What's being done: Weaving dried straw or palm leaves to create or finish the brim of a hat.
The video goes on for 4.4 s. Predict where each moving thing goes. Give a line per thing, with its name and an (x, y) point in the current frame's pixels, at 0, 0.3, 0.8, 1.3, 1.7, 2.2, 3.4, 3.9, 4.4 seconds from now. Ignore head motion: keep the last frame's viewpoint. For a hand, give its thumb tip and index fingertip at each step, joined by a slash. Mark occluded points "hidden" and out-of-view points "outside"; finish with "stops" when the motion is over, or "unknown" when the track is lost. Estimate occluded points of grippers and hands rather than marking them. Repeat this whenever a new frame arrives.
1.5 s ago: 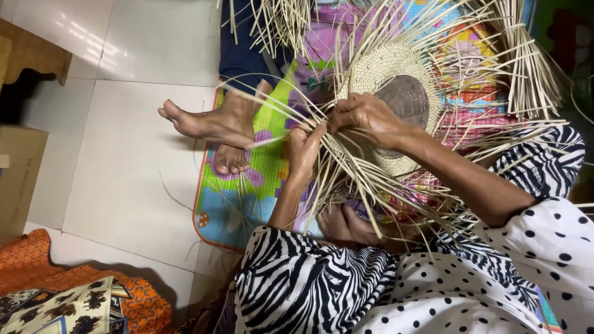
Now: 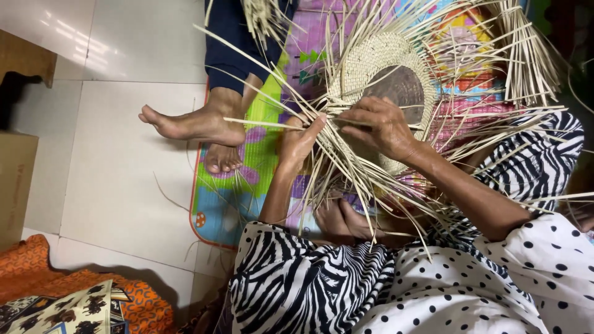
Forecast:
partly woven straw hat on a wooden form: (384, 100) (385, 103) (385, 101) (385, 96) (381, 96) (381, 100) (370, 100) (372, 108) (372, 103)
left hand: (321, 124)/(319, 123) (318, 123)/(318, 120) (316, 125)/(319, 124) (318, 116)/(321, 116) (322, 114)/(325, 115) (323, 111)/(324, 109) (314, 121)/(310, 113) (290, 113)/(298, 130) (299, 133)/(302, 136)
right hand: (343, 129)/(342, 118) (338, 115)/(338, 112) (321, 102)/(328, 103) (325, 107)/(329, 110) (329, 121)/(335, 118) (353, 181)/(350, 170) (323, 120)/(318, 114) (268, 180)/(269, 176) (273, 170)/(268, 165)

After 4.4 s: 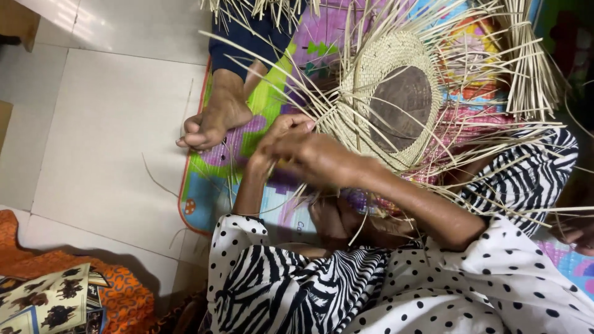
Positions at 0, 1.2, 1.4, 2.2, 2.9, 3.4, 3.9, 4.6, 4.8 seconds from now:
left hand: (311, 127)/(314, 130) (314, 129)/(316, 126) (314, 128)/(317, 128) (313, 125)/(315, 130) (315, 124)/(318, 123) (315, 125)/(316, 122) (313, 117)/(315, 121) (317, 120)/(315, 117) (317, 116)/(319, 114)
right hand: (287, 165)/(281, 159) (313, 117)/(308, 113) (310, 114)/(307, 109) (336, 124)/(322, 119) (324, 123)/(322, 122) (309, 100)/(307, 94) (324, 129)/(324, 123) (333, 110)/(336, 107) (342, 106)/(341, 100)

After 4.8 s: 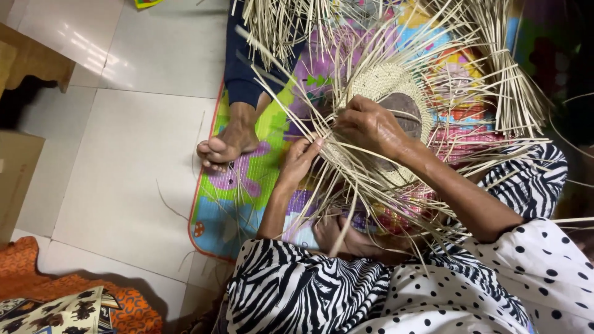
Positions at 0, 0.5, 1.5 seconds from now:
left hand: (321, 141)/(322, 140) (322, 140)/(325, 142) (326, 150)/(327, 151)
right hand: (344, 132)/(342, 127) (356, 139)/(350, 135) (318, 134)/(325, 130)

